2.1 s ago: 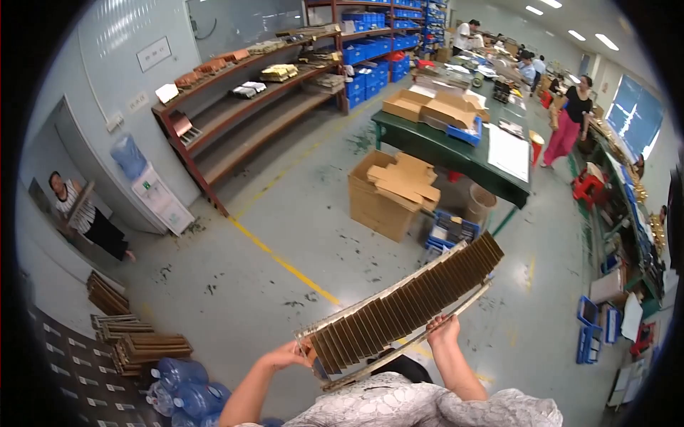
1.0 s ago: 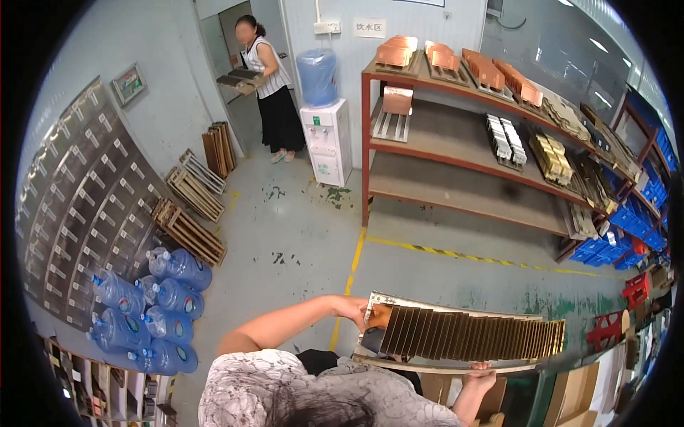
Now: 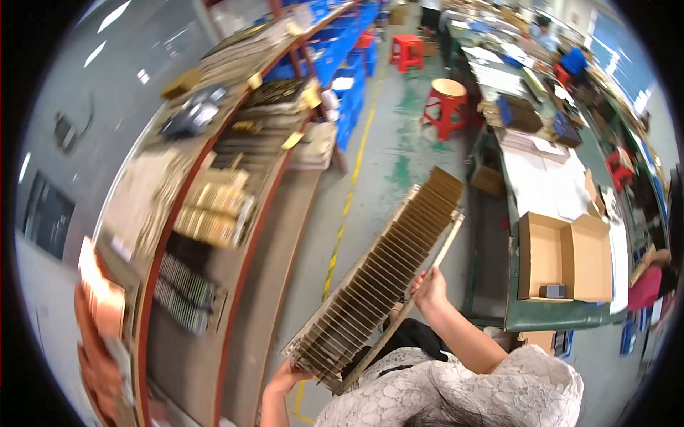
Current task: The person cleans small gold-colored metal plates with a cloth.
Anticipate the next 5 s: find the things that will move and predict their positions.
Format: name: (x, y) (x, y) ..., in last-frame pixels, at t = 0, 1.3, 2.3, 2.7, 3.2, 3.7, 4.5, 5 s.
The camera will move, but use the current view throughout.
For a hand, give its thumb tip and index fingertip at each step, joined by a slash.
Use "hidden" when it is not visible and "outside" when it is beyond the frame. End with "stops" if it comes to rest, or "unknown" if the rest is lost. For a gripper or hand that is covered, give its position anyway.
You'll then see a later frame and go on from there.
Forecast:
long slotted rack of gold plates: (383, 280) (439, 74) (499, 96) (513, 107) (519, 103) stops
left hand: (314, 376)/(312, 352) (378, 86)/(382, 86) (455, 79)/(457, 79) (470, 91)/(472, 93) (478, 105)/(481, 107) (463, 99)/(463, 104) (423, 84)/(422, 88) (444, 92)/(444, 97)
right hand: (436, 265)/(424, 273) (466, 101)/(457, 99) (519, 125)/(513, 120) (532, 130)/(525, 128) (520, 98)/(521, 104) (489, 89)/(487, 92) (429, 89)/(436, 94) (440, 99)/(440, 99)

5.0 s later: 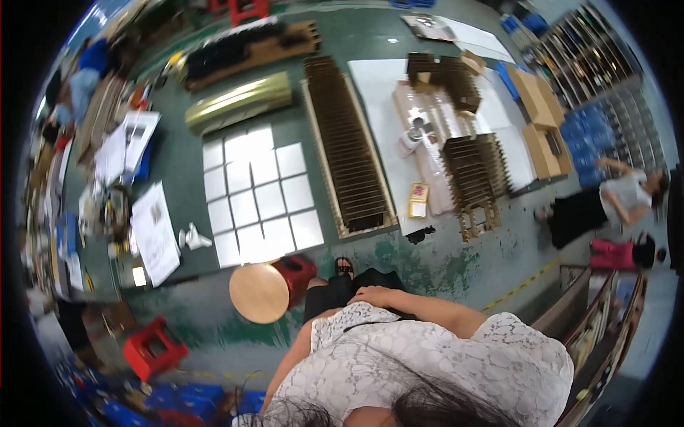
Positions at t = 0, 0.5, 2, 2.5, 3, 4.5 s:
red stool with round wooden seat: (260, 292) (260, 292) (284, 298) (290, 322) hidden hidden
left hand: (347, 303)/(351, 299) (289, 290)/(291, 285) (272, 281)/(264, 278) (280, 315)/(278, 318) (268, 327)/(266, 326) (213, 273)/(216, 269)
right hand: (361, 303)/(349, 302) (367, 302)/(359, 302) (390, 292)/(385, 287) (358, 291)/(353, 281) (331, 295)/(328, 292) (358, 277)/(358, 274)

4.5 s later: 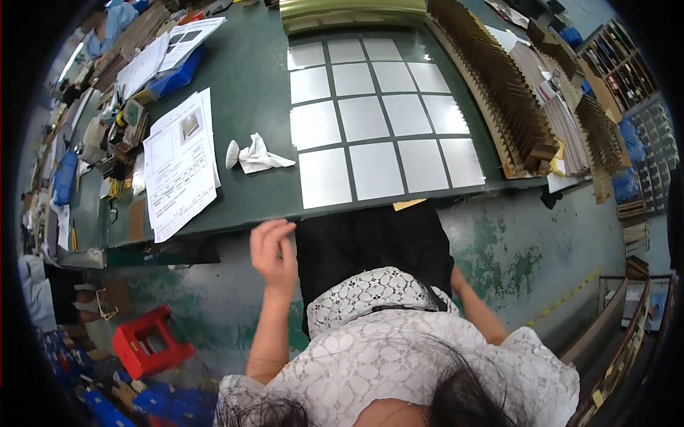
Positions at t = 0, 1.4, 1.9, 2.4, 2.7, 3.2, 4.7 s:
left hand: (279, 233)/(289, 226) (304, 176)/(308, 159) (311, 184)/(311, 161) (291, 194)/(289, 178) (373, 254)/(371, 240) (359, 258)/(359, 250) (386, 149)/(399, 145)
right hand: (444, 272)/(442, 269) (363, 166)/(360, 160) (344, 144)/(340, 137) (439, 191)/(439, 190) (422, 234)/(427, 231) (434, 245)/(432, 244) (427, 182)/(433, 99)

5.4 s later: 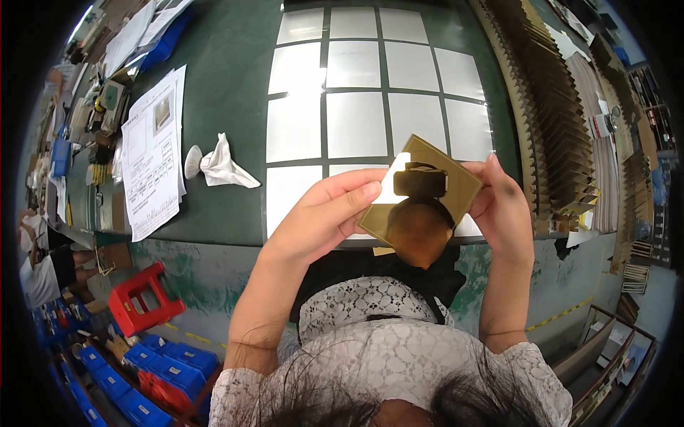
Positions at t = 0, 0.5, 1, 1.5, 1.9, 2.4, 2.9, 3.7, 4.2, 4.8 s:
small gold mirror plate: (420, 201) (407, 212) (391, 180) (395, 179) (397, 178) (401, 177) (400, 177) (392, 167) (412, 178) (560, 244)
left hand: (374, 182)/(403, 176) (338, 152)/(385, 161) (325, 170)/(337, 149) (333, 168)/(338, 146) (334, 164)/(340, 145) (337, 168)/(348, 142) (338, 169)/(350, 143) (330, 163)/(329, 140) (355, 206)/(342, 167) (363, 203)/(346, 155)
right hand: (493, 155)/(451, 162) (469, 193)/(443, 194) (457, 186)/(430, 178) (461, 184)/(431, 175) (463, 184)/(433, 174) (465, 186)/(438, 174) (464, 186)/(438, 177) (458, 181)/(452, 146) (386, 235)/(481, 141) (522, 233)/(595, 246)

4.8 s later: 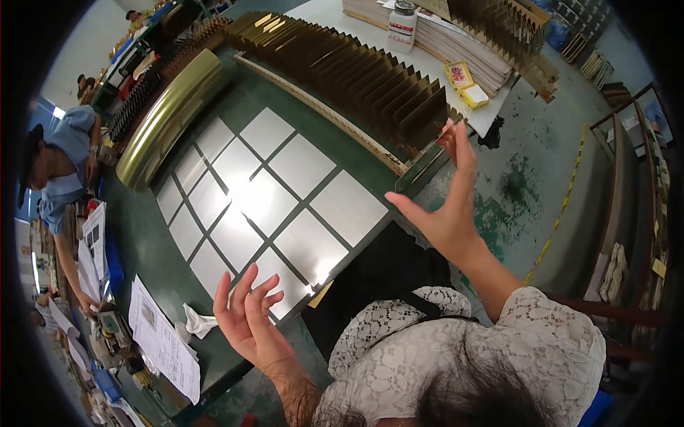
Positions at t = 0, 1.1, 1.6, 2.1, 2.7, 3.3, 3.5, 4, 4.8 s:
small gold mirror plate: (423, 169) (416, 153) (402, 156) stops
small gold mirror plate: (430, 127) (430, 127) (418, 108) (460, 72) (253, 256) (260, 263) (259, 260) stops
left hand: (245, 294)/(224, 273) (263, 287)/(248, 266) (256, 288)/(241, 268) (251, 291)/(235, 272) (306, 301)/(285, 270) (264, 297)/(262, 272) (259, 294)/(257, 267) (248, 288)/(247, 260) (252, 286)/(247, 258)
right hand: (398, 192)/(466, 124) (400, 179)/(454, 113) (404, 120)/(434, 53) (447, 66)/(484, 6) (269, 280)/(216, 169) (294, 201)/(278, 197) (295, 208)/(278, 200) (286, 206)/(272, 198) (295, 202)/(280, 196)

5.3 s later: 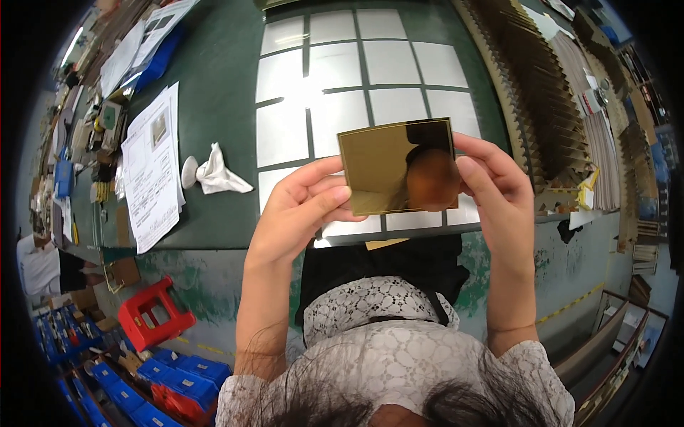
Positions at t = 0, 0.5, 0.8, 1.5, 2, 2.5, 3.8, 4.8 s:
small gold mirror plate: (556, 201) (556, 201) (556, 201) (546, 209) (546, 211) (550, 194) (563, 194) hidden
small gold mirror plate: (399, 167) (463, 141) (478, 137) (543, 180) (548, 185) (544, 187) (561, 180) hidden
small gold mirror plate: hidden hidden (558, 168) (558, 168) (558, 168) (558, 168) (549, 166) (487, 155)
left hand: (339, 189)/(350, 160) (405, 165)/(406, 134) (430, 157)/(429, 131) (500, 193)/(506, 173) (500, 200)/(512, 185) (501, 201)/(513, 186) (552, 191)/(549, 167) (433, 155)/(435, 112)
right hand: (465, 159)/(450, 132) (560, 170)/(558, 145) (584, 189)/(586, 174) (560, 226)/(564, 213) (564, 228)/(564, 216) (569, 208)/(572, 194) (582, 191)/(580, 173) (551, 190)/(557, 146)

